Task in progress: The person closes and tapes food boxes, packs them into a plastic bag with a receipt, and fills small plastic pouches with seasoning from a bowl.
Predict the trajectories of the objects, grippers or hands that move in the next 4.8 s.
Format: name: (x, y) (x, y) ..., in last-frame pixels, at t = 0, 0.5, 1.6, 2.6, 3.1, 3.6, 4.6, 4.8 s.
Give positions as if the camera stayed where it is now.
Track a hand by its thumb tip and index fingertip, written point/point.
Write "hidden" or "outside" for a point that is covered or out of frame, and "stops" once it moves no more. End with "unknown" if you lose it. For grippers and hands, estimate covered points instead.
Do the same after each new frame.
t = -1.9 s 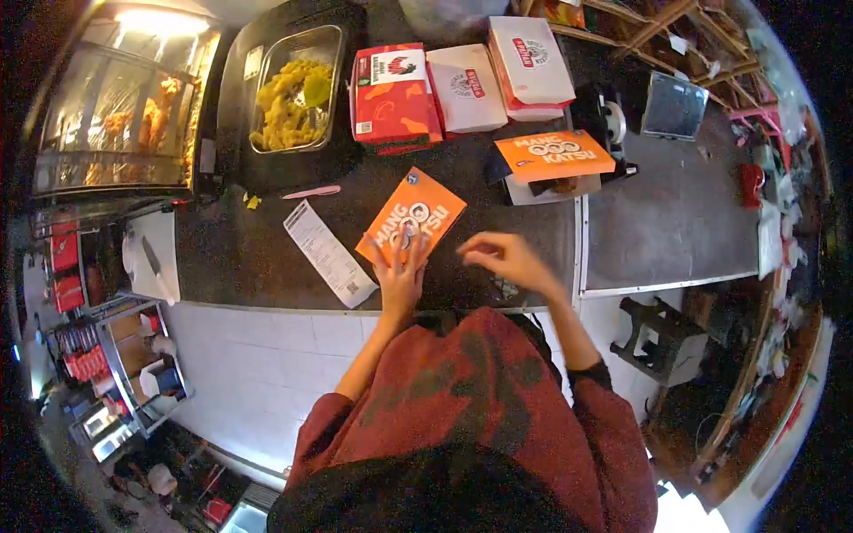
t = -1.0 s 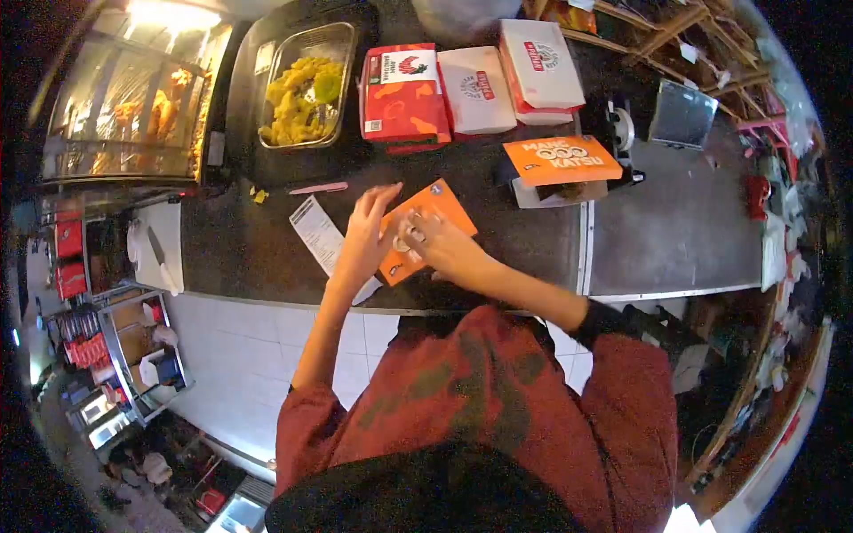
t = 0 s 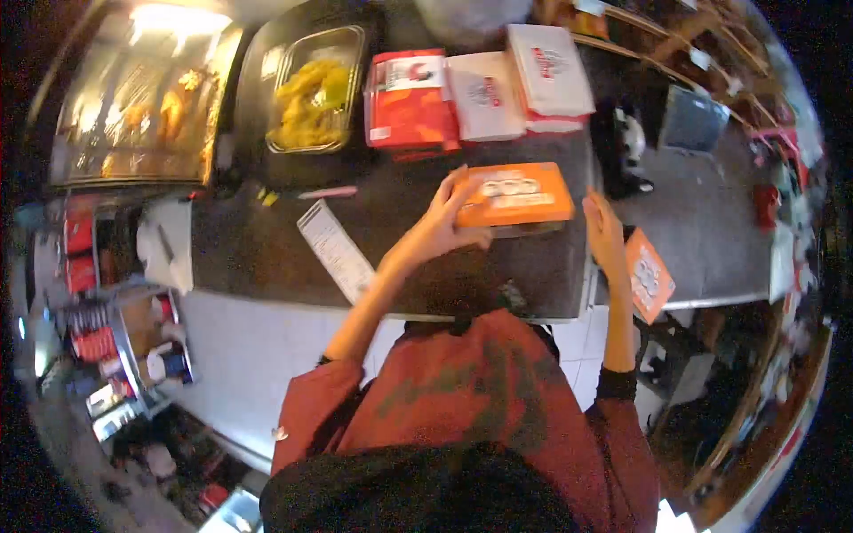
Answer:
orange Mang Katsu food box: (646, 276) (646, 276) (646, 276) (646, 276) (646, 276) (646, 276) (674, 296) (702, 293)
orange Mang Katsu food box: (513, 197) (499, 205) (490, 215) (492, 215) (490, 203) (492, 216) (648, 443) (680, 420)
white paper receipt: (337, 251) (337, 251) (337, 251) (337, 251) (337, 251) (340, 253) (648, 276) (677, 278)
left hand: (482, 237)/(479, 180) (440, 201)/(431, 195) (472, 252)/(492, 226) (486, 249)/(500, 222) (491, 243)/(508, 223) (363, 255)/(323, 245) (653, 277)/(645, 251) (676, 281)/(672, 258)
right hand: (587, 205)/(592, 187) (551, 195)/(551, 210) (518, 255)/(509, 220) (643, 204)/(644, 204) (509, 237)/(533, 229) (479, 233)/(468, 217) (635, 448)/(670, 439) (672, 425)/(700, 417)

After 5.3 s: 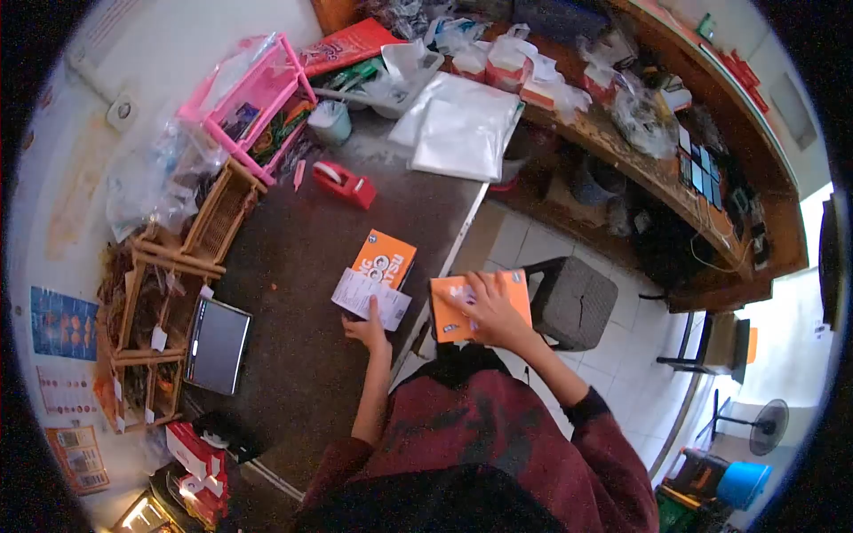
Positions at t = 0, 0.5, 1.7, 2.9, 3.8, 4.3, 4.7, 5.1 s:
orange Mang Katsu food box: (382, 265) (392, 184) stops
orange Mang Katsu food box: (480, 306) (396, 202) (393, 203) (393, 203) (393, 203) (393, 203) (388, 203) (466, 188)
white paper receipt: (371, 298) (384, 217) stops
clear plastic carrier bag: (462, 131) (462, 131) (469, 53) (442, 117) (455, 108) (461, 156) (463, 149) (442, 180)
left hand: (376, 298)/(343, 317) (354, 247)/(354, 252) (481, 142)/(450, 138) (442, 171)/(437, 170) (443, 189)/(457, 207) (484, 178)/(471, 180) (467, 124)/(449, 126) (447, 207)/(451, 194)
right hand: (467, 333)/(445, 289) (415, 209)/(375, 198) outside/(458, 9) (448, 47)/(444, 39) (456, 27)/(460, 28) (461, 109)/(443, 104) (419, 206)/(356, 211) (493, 164)/(450, 174)

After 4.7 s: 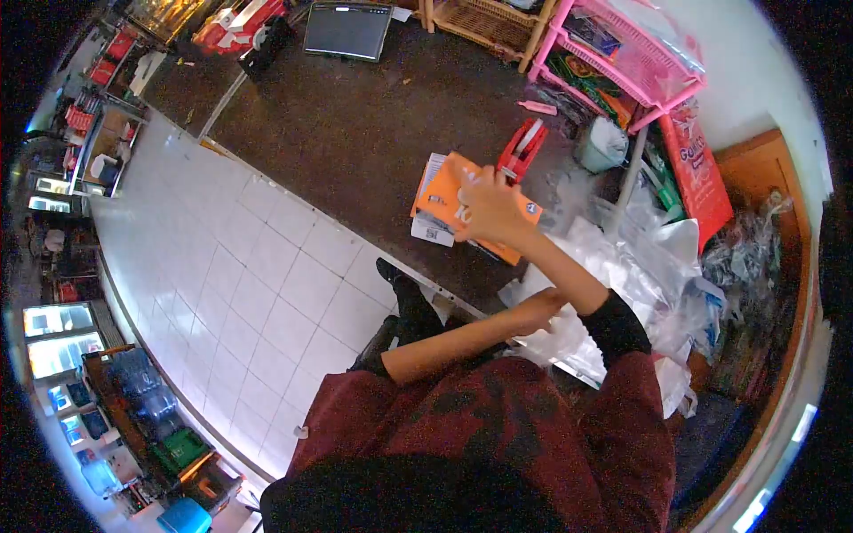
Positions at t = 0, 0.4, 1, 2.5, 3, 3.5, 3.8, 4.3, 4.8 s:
orange Mang Katsu food box: hidden (473, 209) (473, 209) (473, 209) (469, 198) (461, 193) (459, 128) (429, 269) (499, 275)
orange Mang Katsu food box: (477, 208) (483, 306) (526, 303) (502, 282) (488, 275) (488, 275) (488, 275) hidden hidden
white paper receipt: (428, 213) (428, 213) (428, 213) (428, 213) (421, 193) (383, 199) (395, 176) stops
clear plastic carrier bag: (546, 309) (511, 278) (525, 305) (502, 284) (475, 266) (475, 266) (475, 266) (487, 276) (500, 286)
left hand: (569, 321)/(574, 296) (465, 279)/(487, 286) (524, 313)/(530, 290) (439, 267)/(427, 249) (412, 201)/(396, 180) (385, 224)/(387, 189) (397, 185)/(393, 163) (416, 233)/(420, 222) (450, 276)/(458, 253)
right hand: (462, 244)/(456, 165) (503, 346)/(485, 288) (511, 344)/(509, 291) (637, 334)/(639, 321) (450, 215)/(451, 175) (452, 228)/(438, 167) (459, 163)/(457, 89) (459, 319)/(482, 193) (483, 302)/(485, 257)

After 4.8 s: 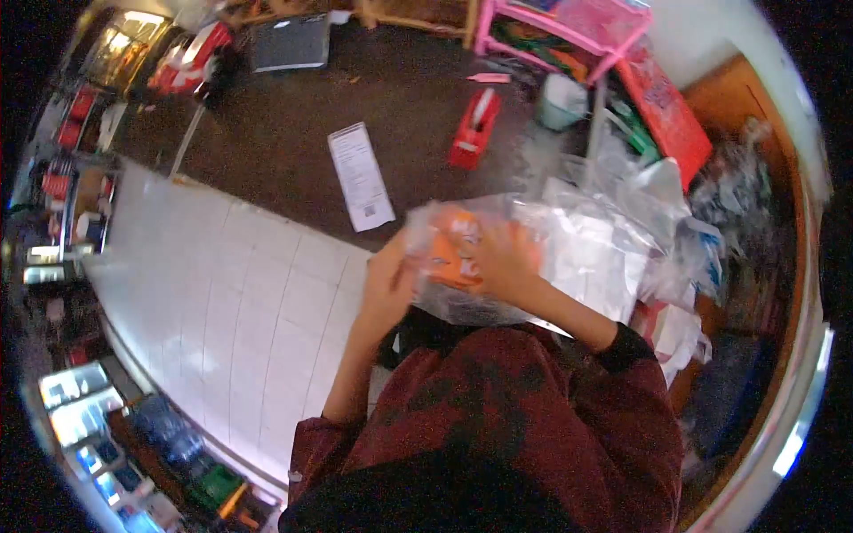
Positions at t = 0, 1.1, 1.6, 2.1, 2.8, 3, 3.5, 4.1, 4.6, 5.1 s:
orange Mang Katsu food box: (473, 249) (523, 243) (521, 247) (511, 261) (511, 261) (505, 259) (506, 253) (493, 255) (484, 257) (505, 263)
clear plastic carrier bag: (473, 260) (491, 246) (489, 247) (486, 256) (480, 271) (482, 261) (480, 258) (467, 263) (474, 271) (477, 264)
small clear plastic pouch: hidden (668, 186) (678, 167) (680, 175) hidden hidden hidden hidden hidden hidden
small clear plastic pouch: hidden hidden hidden hidden hidden hidden (614, 140) (536, 122) hidden hidden
left hand: (413, 257)/(419, 233) (404, 223)/(402, 198) (402, 238)/(412, 208) (398, 262)/(408, 234) (416, 275)/(422, 248) (414, 281)/(419, 252) (408, 269)/(415, 240) (392, 266)/(394, 228) (462, 343)/(461, 326) (376, 240)/(384, 233)
right hand: (463, 280)/(455, 234) (685, 179)/(689, 182) (699, 173)/(702, 174) (719, 168)/(725, 166) (499, 320)/(482, 301) (594, 138)/(596, 128) (613, 144)/(616, 142) (515, 238)/(507, 223) (469, 340)/(461, 333) (589, 325)/(588, 310)

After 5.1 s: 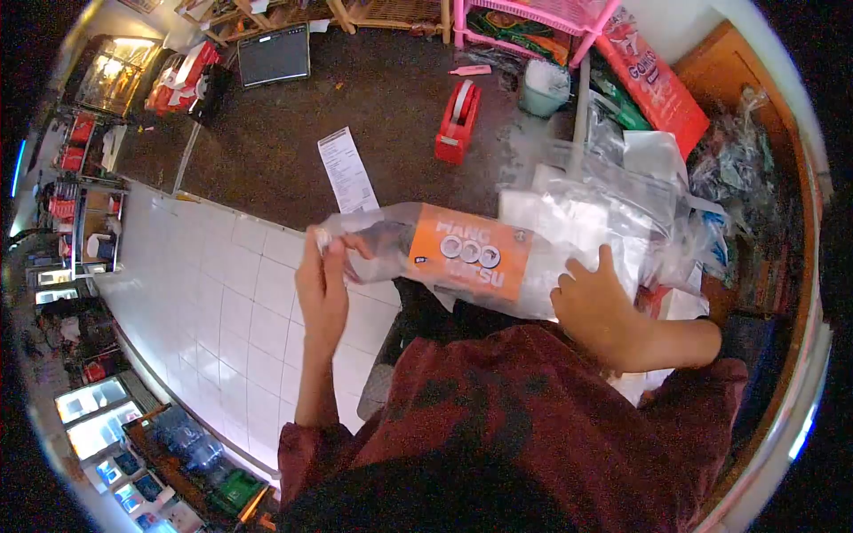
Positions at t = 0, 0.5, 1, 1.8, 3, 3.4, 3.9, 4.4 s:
orange Mang Katsu food box: (469, 253) (466, 226) (464, 221) (471, 282) (484, 189) (457, 246) (441, 229) (444, 226)
clear plastic carrier bag: (453, 257) (454, 228) (469, 213) (460, 277) (477, 191) (441, 258) (426, 227) (435, 222)
left hand: (339, 240)/(349, 232) (354, 269)/(320, 235) (487, 242)/(476, 207) (514, 338)/(532, 317) (456, 254)/(445, 229) (404, 205)/(418, 222) (411, 242)/(367, 199) (420, 246)/(414, 231)
right hand: (572, 314)/(571, 298) (578, 238)/(571, 199) (483, 228)/(485, 206) (490, 315)/(437, 297) (507, 171)/(505, 171) (425, 258)/(415, 237) (399, 224)/(394, 172) (559, 77)/(562, 73)

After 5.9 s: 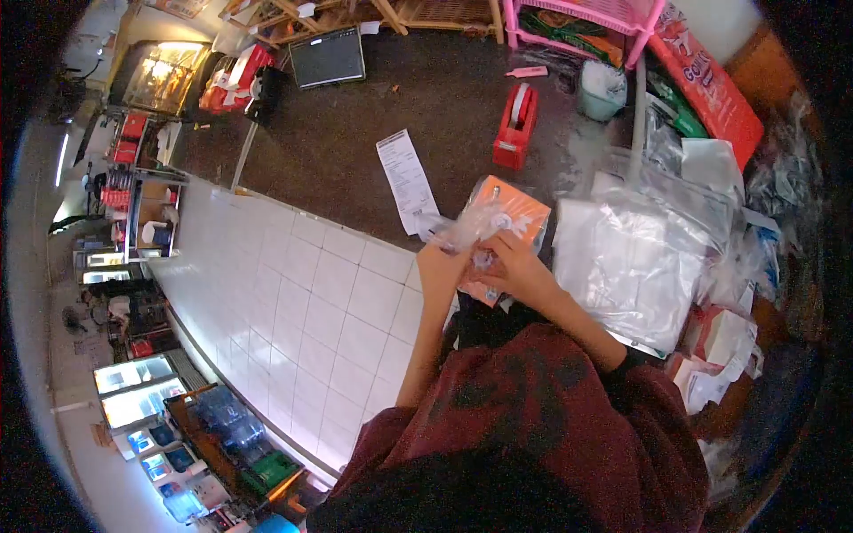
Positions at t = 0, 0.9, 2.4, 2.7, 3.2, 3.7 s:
white paper receipt: (408, 183) (408, 183) (408, 183) (408, 183) (408, 183) (404, 163)
left hand: (475, 244)/(459, 236) (467, 239)/(457, 220) (485, 272)/(477, 249) (481, 268)/(476, 245) (376, 164)/(361, 161) (385, 137)/(362, 132)
right hand: (482, 268)/(485, 248) (491, 237)/(494, 231) (495, 247)/(495, 243) (509, 228)/(508, 225) (507, 160)/(526, 145) (524, 91)/(523, 98)

